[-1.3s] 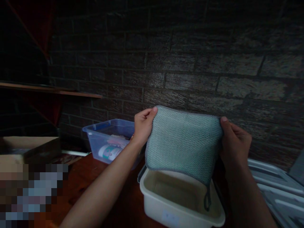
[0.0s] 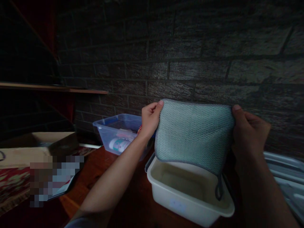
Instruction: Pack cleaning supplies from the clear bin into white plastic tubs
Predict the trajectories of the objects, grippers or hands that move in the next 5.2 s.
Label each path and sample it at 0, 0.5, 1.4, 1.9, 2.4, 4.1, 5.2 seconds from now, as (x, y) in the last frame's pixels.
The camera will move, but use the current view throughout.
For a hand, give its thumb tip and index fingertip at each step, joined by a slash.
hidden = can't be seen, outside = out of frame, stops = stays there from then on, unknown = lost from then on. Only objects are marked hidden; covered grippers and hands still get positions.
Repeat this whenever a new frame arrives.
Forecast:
teal cleaning cloth with hanging loop: (194, 134) (196, 136) (187, 143) (195, 155) (197, 143) (193, 142) (192, 137)
left hand: (163, 102)/(162, 113) (167, 104)/(166, 116) (176, 109)/(177, 111) (192, 128)/(191, 120) (174, 109)/(177, 115) (176, 107)/(176, 112) (164, 107)/(166, 112)
right hand: (237, 108)/(235, 124) (235, 110)/(230, 122) (210, 115)/(213, 112) (203, 118)/(203, 129) (240, 111)/(238, 123) unknown

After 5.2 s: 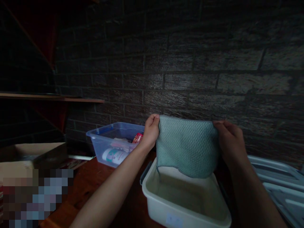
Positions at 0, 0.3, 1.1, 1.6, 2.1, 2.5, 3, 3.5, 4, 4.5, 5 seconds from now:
teal cleaning cloth with hanging loop: (187, 145) (187, 154) (172, 153) (172, 141) (184, 132) (182, 135) (179, 134) (183, 147) (181, 148) (177, 144) (183, 162)
left hand: (160, 116)/(161, 121) (169, 121)/(172, 125) (165, 114)/(165, 116) (153, 112)/(153, 112) (160, 114)/(153, 109) (161, 121)/(159, 114) (155, 119)/(154, 120) (169, 126)/(167, 124) (184, 134)/(181, 137) (176, 125)/(172, 126) (178, 125)/(176, 123)
right hand: (214, 122)/(212, 127) (207, 123)/(204, 126) (189, 170)/(178, 159) (193, 140)/(182, 129) (209, 122)/(212, 117) (206, 126)/(204, 122) (208, 127)/(207, 127) (201, 126)/(199, 133) (189, 137)/(190, 125) (193, 131)/(194, 128) (197, 127)/(194, 127)

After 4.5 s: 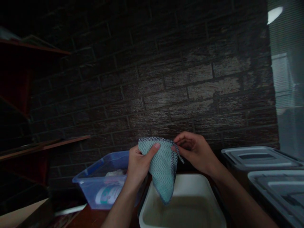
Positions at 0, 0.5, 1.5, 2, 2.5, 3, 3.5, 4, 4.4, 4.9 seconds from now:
teal cleaning cloth with hanging loop: (163, 165) (170, 182) (171, 186) (170, 172) (171, 168) (160, 156) (159, 153) (157, 153) (164, 150) (173, 156)
left hand: (159, 146)/(157, 147) (160, 146)/(159, 144) (156, 150)/(157, 154) (146, 144)/(150, 144) (148, 144)/(148, 144) (131, 138)/(128, 135) (130, 139)/(126, 136) (130, 138)/(124, 135) (138, 143)/(135, 136) (151, 153)/(152, 152)
right hand: (174, 148)/(174, 144) (174, 145)/(173, 144) (166, 168)/(170, 159) (171, 157)/(177, 160) (176, 154)/(177, 158) (180, 142)/(177, 147) (182, 137)/(180, 134) (180, 141)/(179, 135) (187, 135)/(185, 132) (194, 136)/(191, 134)

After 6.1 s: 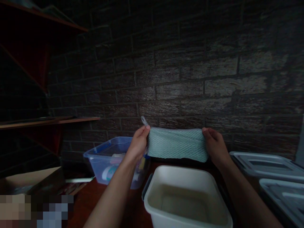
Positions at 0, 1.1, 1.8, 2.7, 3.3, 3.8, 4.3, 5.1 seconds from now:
teal cleaning cloth with hanging loop: (177, 144) (176, 160) (171, 165) (183, 180) (192, 160) (194, 150) (191, 143) (203, 176)
left hand: (151, 126)/(154, 132) (163, 133)/(163, 139) (168, 135)/(168, 136) (181, 146)/(180, 150) (182, 148)/(178, 156) (170, 143)/(169, 148) (162, 134)/(161, 139) (173, 141)/(170, 155)
right hand: (203, 128)/(202, 136) (188, 141)/(189, 130) (184, 143)/(183, 140) (184, 148)/(188, 157) (208, 126)/(209, 136) (224, 120)/(223, 130) (221, 121)/(219, 130) (188, 141)/(193, 148)

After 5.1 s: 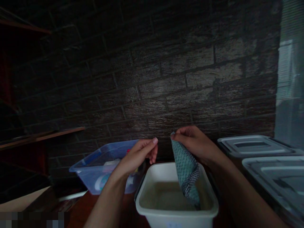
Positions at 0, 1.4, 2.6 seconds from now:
teal cleaning cloth with hanging loop: (186, 169) (161, 147) (174, 159)
left hand: (158, 139)/(157, 153) (136, 131)/(136, 140) (148, 146)/(149, 155)
right hand: (171, 137)/(176, 143) (179, 145)/(180, 146) (200, 141)/(200, 150)

